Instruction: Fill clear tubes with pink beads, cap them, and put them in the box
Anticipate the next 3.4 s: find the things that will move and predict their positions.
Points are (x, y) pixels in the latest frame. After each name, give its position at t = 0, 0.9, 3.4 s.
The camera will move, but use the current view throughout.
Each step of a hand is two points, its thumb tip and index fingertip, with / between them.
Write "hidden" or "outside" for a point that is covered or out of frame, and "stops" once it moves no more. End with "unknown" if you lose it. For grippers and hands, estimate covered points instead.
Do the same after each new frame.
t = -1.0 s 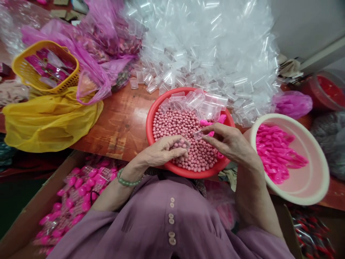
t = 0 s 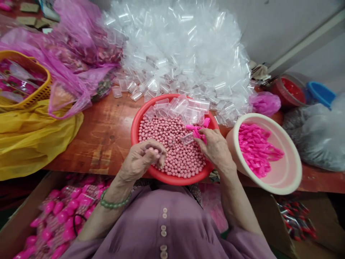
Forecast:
clear plastic tube: (155, 153) (173, 146) (171, 152)
pink cap with loop: (197, 133) (187, 141) hidden
left hand: (160, 148)/(165, 152) (188, 149)/(182, 145) (185, 164)/(182, 159)
right hand: (196, 136)/(196, 133) (188, 137)/(190, 131) unknown

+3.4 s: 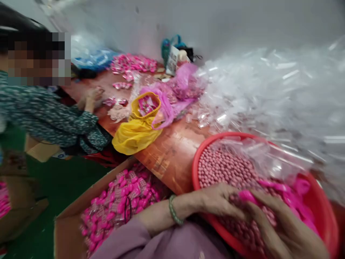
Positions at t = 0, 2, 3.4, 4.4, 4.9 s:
clear plastic tube: hidden (248, 187) (252, 193) (245, 188) (244, 185)
pink cap with loop: hidden hidden (308, 197) (269, 205) (270, 204)

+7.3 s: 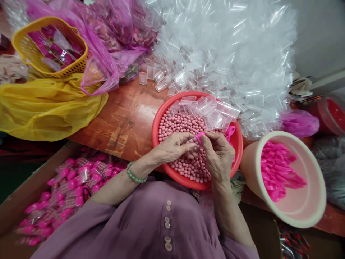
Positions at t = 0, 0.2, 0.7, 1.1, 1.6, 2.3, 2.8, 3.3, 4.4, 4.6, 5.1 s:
clear plastic tube: (192, 145) (196, 145) (197, 153) (186, 159) (123, 181) hidden hidden hidden hidden hidden hidden
clear plastic tube: hidden hidden hidden hidden (208, 145) (201, 139) (190, 134) (197, 132) (200, 132) (201, 132) (201, 136)
pink cap with loop: (201, 137) (201, 135) (201, 141) (193, 150) (130, 173) hidden hidden hidden hidden hidden hidden
pink cap with loop: hidden hidden hidden hidden (222, 149) (222, 149) (222, 149) hidden (219, 144) (215, 144) (225, 141)
left hand: (204, 147)/(200, 145) (202, 141)/(198, 142) (204, 144)/(200, 150) (198, 131)/(203, 153) (123, 167)/(131, 174) (160, 144)/(166, 133) (186, 137)/(191, 129) (196, 137)/(198, 121) (201, 142)/(198, 130) (201, 143)/(200, 128) (202, 143)/(199, 132)
right hand: (202, 138)/(202, 135) (185, 147)/(201, 128) (188, 151)/(201, 133) (183, 157)/(196, 139) (172, 167)/(164, 154) (203, 145)/(201, 141) (191, 143)/(185, 142) (195, 139)/(197, 123) (218, 143)/(216, 135) (221, 147)/(214, 143) (220, 141)/(221, 126)

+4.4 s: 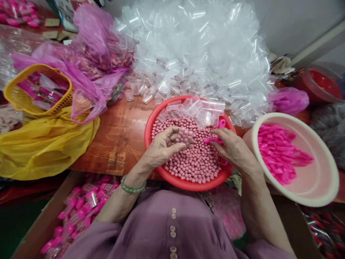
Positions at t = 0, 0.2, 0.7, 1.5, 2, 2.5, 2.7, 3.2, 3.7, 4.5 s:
clear plastic tube: (184, 137) (185, 136) (186, 140) (180, 140) (175, 136) (177, 138) (177, 138) (175, 139) (174, 138) (177, 139)
pink cap with loop: (212, 140) (210, 141) (214, 138) (198, 130) (187, 131) (192, 132) (195, 131) (182, 133) (185, 131) (188, 131)
left hand: (190, 145)/(186, 134) (190, 146)/(187, 131) (190, 145)/(187, 135) (191, 144)/(182, 139) (188, 143)/(182, 138) (189, 143)/(185, 140) (188, 143)/(184, 141) (187, 144)/(185, 142) (185, 142)/(183, 140) (187, 144)/(185, 143)
right hand: (211, 140)/(207, 133) (216, 143)/(209, 140) (210, 138)/(207, 124) (195, 134)/(189, 122) (188, 136)/(184, 129) (192, 136)/(187, 134) (195, 135)/(191, 131) (184, 136)/(179, 134) (186, 134)/(183, 132) (189, 134)/(186, 132)

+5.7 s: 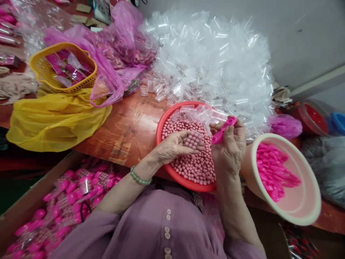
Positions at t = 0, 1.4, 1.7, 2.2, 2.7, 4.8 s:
pink cap with loop: (224, 129) (197, 130) (195, 133) (200, 137) (194, 132) hidden
left hand: (200, 152)/(201, 138) (201, 142)/(199, 138) (196, 142)/(197, 142) (196, 147)/(197, 149) (194, 141)/(195, 141) unknown
right hand: (229, 126)/(228, 114) (196, 130)/(195, 124) (197, 134)/(195, 129) (200, 140)/(199, 135) (183, 149)/(192, 124) (219, 162)/(217, 163)

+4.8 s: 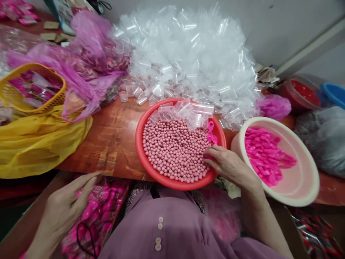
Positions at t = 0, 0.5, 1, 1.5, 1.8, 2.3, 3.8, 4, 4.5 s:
clear plastic tube: hidden (189, 125) (181, 134) (179, 139) (176, 135) (178, 137) (171, 134) stops
pink cap with loop: hidden hidden hidden hidden hidden hidden (197, 147) (190, 144) (191, 138)
right hand: (204, 157)/(203, 157) (185, 130)/(186, 126) (178, 138)/(178, 136) (184, 142)/(184, 144) (174, 144)/(174, 143) (179, 145)/(172, 135) (205, 151)/(203, 150) (192, 150)/(192, 147) (187, 136)/(189, 129)

